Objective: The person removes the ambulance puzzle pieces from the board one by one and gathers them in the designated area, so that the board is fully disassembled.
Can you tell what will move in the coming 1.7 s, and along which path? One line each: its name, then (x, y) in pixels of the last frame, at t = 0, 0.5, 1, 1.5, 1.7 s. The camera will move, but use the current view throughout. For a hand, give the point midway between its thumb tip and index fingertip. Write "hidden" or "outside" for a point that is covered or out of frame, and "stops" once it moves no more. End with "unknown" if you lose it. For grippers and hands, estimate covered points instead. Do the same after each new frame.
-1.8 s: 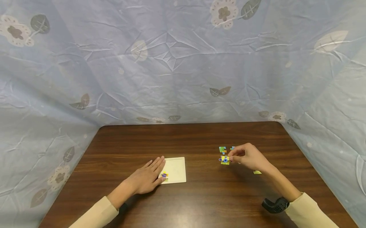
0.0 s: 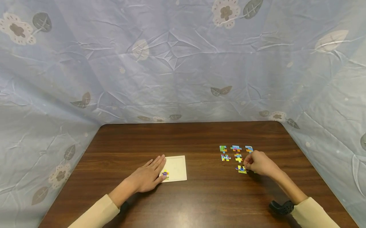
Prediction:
right hand: (245, 167) (244, 167) (241, 159) (214, 151) (199, 157)

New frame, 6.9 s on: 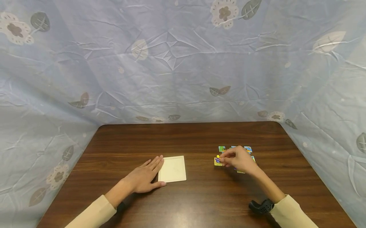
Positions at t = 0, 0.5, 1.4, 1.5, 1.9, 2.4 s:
yellow and purple puzzle corner piece: (218, 161) (226, 166) (225, 166) (225, 166) (225, 167) (225, 171)
right hand: (219, 161) (228, 164) (227, 166) (227, 166) (227, 166) (226, 170)

